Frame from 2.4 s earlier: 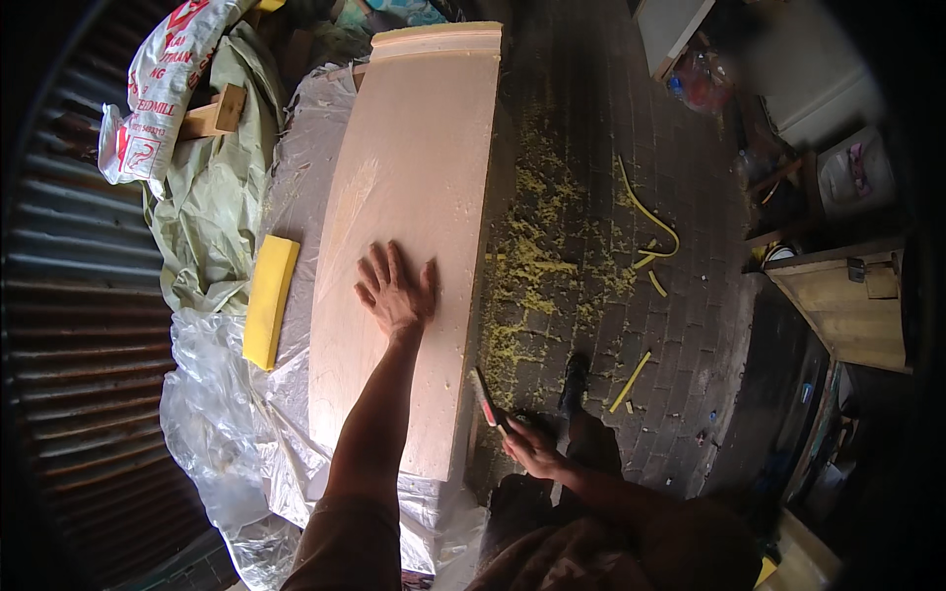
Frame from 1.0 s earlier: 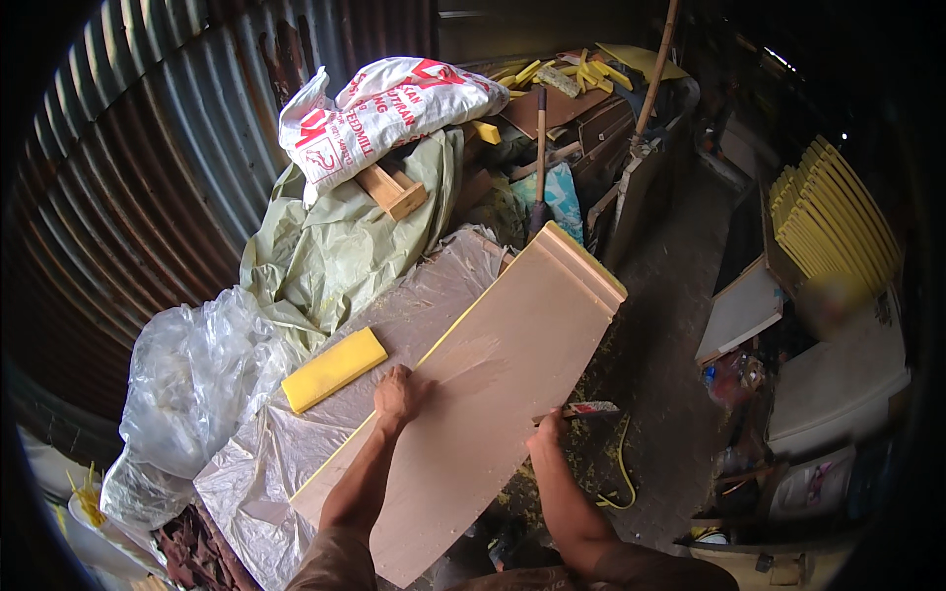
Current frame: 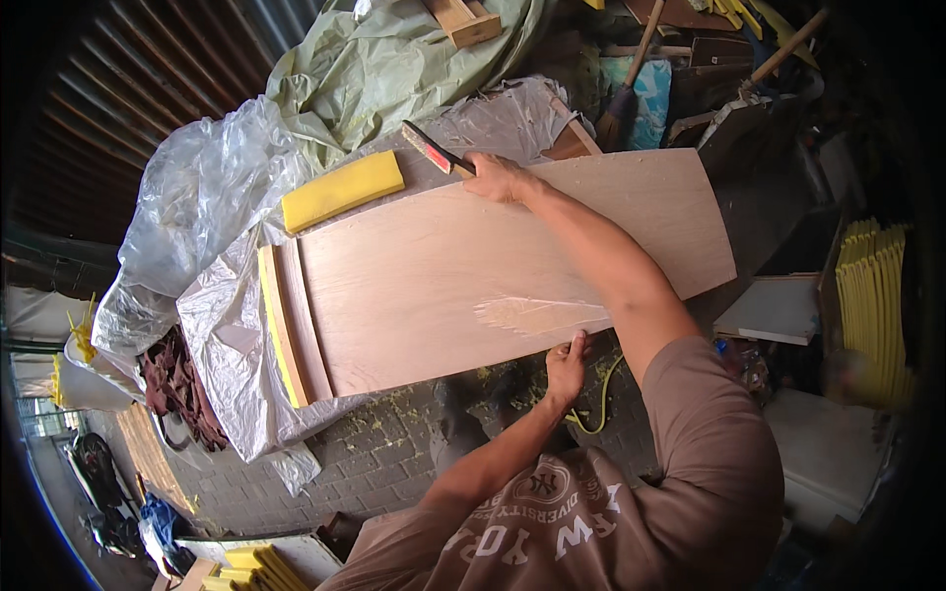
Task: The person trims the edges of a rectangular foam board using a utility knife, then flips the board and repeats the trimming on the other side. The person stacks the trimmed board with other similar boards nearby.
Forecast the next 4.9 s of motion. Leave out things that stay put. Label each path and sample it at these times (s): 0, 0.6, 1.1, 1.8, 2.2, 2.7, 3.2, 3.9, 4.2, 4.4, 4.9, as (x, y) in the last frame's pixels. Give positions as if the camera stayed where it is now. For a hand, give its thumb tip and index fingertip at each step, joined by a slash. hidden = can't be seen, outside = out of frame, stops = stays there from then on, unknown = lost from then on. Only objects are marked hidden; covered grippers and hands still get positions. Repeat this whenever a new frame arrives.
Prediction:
plywood board with yellow foam backing: (495, 275) (513, 255) stops
wooden-handled trimming tool with red label: (438, 154) (686, 260) (671, 262) (608, 290) (568, 309) (543, 334) (590, 320) (574, 310) (686, 270) (612, 287) (681, 269)
left hand: (578, 332)/(590, 338) (490, 361)/(495, 364) (492, 311)/(501, 269) unknown
right hand: (469, 187)/(468, 173) (666, 282)/(673, 281) (665, 280)/(661, 280) (616, 298)/(613, 290) (578, 319)/(577, 305) (559, 340)/(559, 326) (580, 334)/(581, 320) (578, 317)/(580, 305) (667, 277)/(661, 272) (616, 299)/(612, 289) (666, 281)/(662, 279)

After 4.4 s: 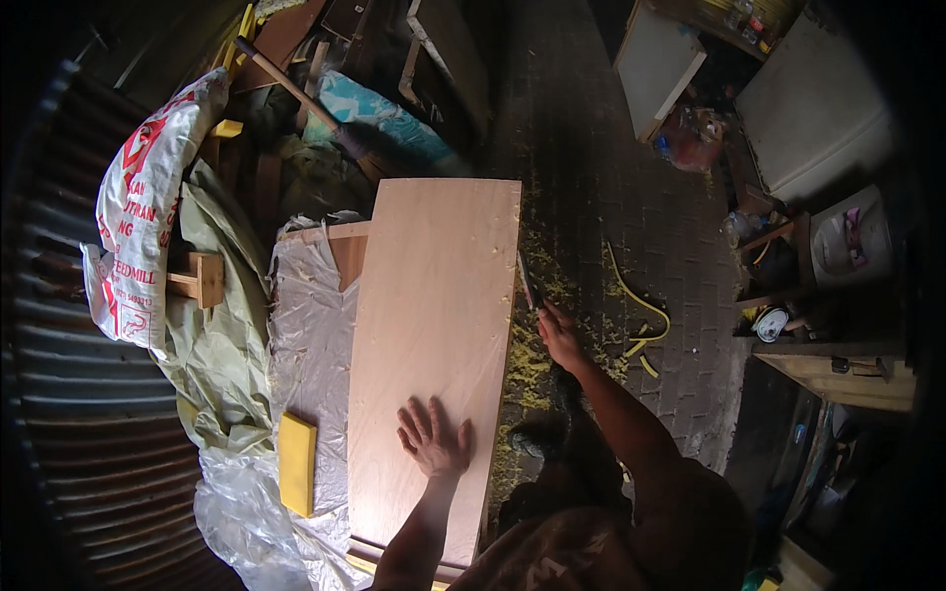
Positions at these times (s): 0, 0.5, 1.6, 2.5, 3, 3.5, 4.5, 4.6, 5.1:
wooden-handled trimming tool with red label: (528, 288) (557, 189) (562, 194) (539, 303) (551, 272) (524, 330) (530, 331) (519, 386) (534, 378)
left hand: (467, 423)/(429, 399) (475, 420)/(439, 394) (478, 416)/(442, 390) (472, 418)/(436, 392) (480, 415)/(443, 387) (475, 413)/(438, 386) (482, 412)/(446, 384) (475, 415)/(438, 388) unknown
right hand: (540, 295)/(531, 286) (559, 217)/(557, 215) (558, 213)/(552, 221) (552, 304)/(546, 315) (554, 299)/(548, 313) (531, 343)/(526, 357) (539, 349)/(532, 360) (529, 395)/(524, 402) (544, 390)/(537, 400)

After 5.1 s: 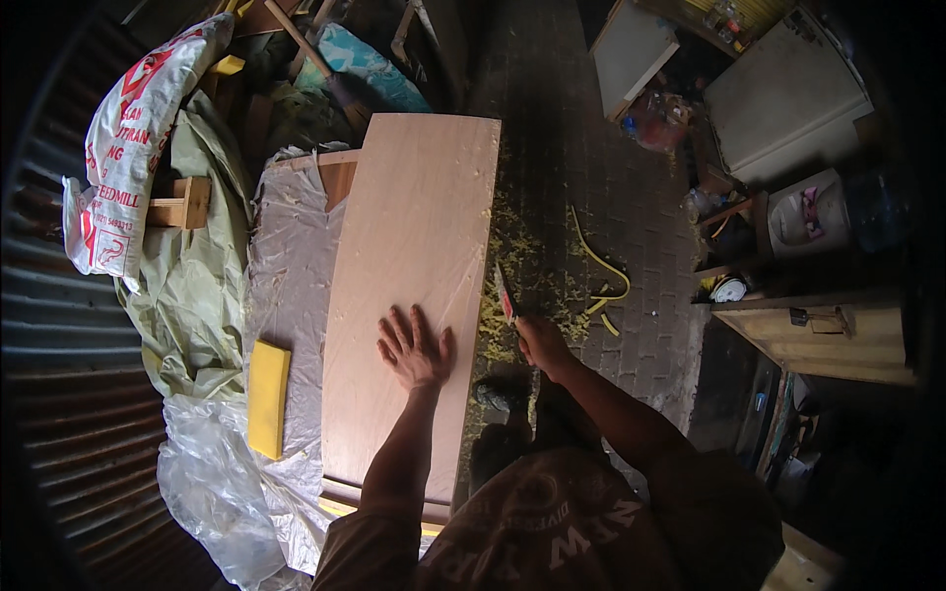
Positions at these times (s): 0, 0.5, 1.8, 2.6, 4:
wooden-handled trimming tool with red label: (506, 300) (516, 248) (489, 307) (486, 367) (505, 291)
right hand: (516, 311)/(509, 323) (519, 279)/(510, 280) (498, 327)/(491, 317) (499, 373)/(490, 371) (505, 324)/(499, 333)

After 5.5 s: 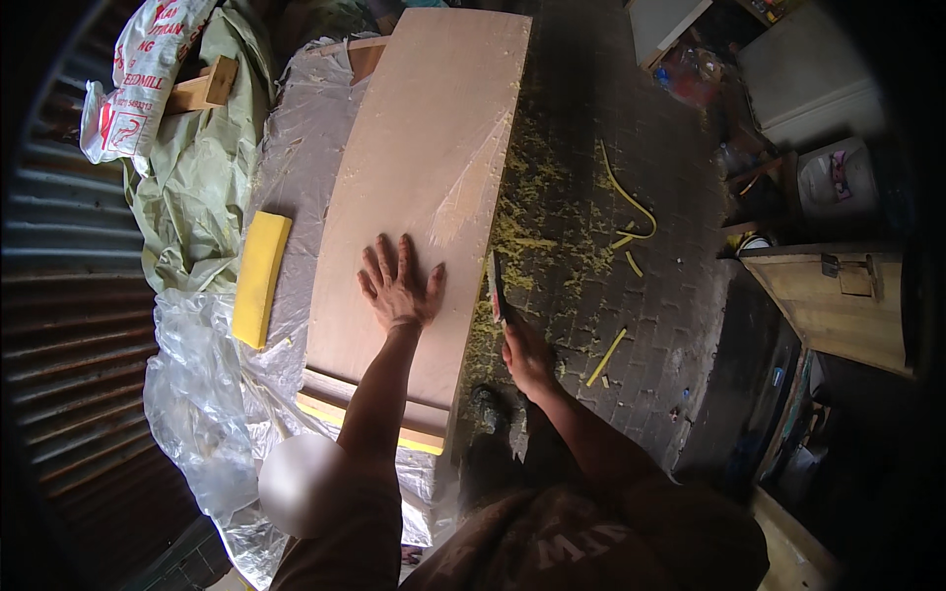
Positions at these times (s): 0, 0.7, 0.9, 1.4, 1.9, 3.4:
wooden-handled trimming tool with red label: (497, 295) (500, 265) (512, 317) (543, 319) (506, 314) (490, 305)
right hand: (509, 305)/(503, 288) (500, 296)/(495, 282) (515, 342)/(506, 331) (547, 345)/(532, 337) (508, 345)/(506, 320) (501, 317)/(491, 307)

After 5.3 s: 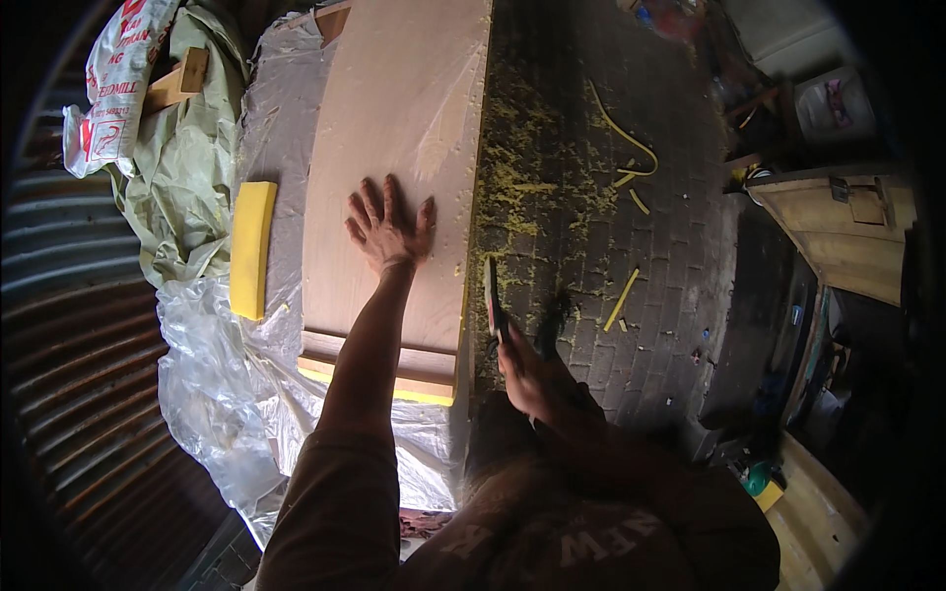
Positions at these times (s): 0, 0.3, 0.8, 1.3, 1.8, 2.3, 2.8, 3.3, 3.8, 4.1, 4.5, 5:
plywood board with yellow foam backing: (393, 160) (393, 160) (393, 160) (393, 160) (406, 152) (417, 158) (423, 157) (411, 155) stops
wooden-handled trimming tool with red label: (494, 304) (469, 376) (475, 401) (478, 338) (529, 356) (516, 344) (506, 375) (481, 415) (508, 340) (499, 289) (501, 218) (493, 256)
right hand: (498, 341)/(501, 312) (488, 409)/(492, 381) (487, 424)/(490, 400) (476, 404)/(482, 381) (530, 393)/(529, 371) (520, 384)/(519, 358) (495, 411)/(496, 389) (495, 445)/(484, 430) (511, 367)/(502, 349) (506, 308)/(496, 292) (502, 242)/(496, 228) (497, 285)/(487, 271)

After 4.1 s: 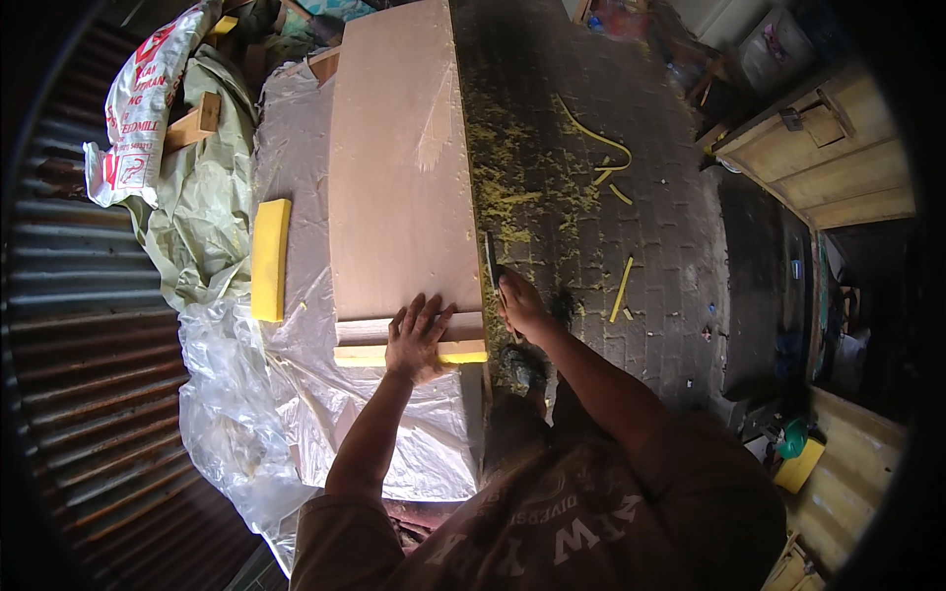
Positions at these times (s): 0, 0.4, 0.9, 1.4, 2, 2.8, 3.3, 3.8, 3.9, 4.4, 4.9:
wooden-handled trimming tool with red label: (492, 266) (484, 206) (483, 239) (517, 189) (483, 117) (492, 186) (495, 208) (497, 222) (490, 185) (522, 160) (471, 140)
right hand: (501, 280)/(490, 272) (488, 225)/(482, 217) (489, 262)/(480, 255) (526, 198)/(515, 203) (493, 136)/(482, 132) (507, 200)/(496, 193) (506, 228)/(493, 220) (507, 240)/(495, 231) (498, 212)/(487, 207) (532, 173)/(525, 171) (484, 149)/(476, 143)

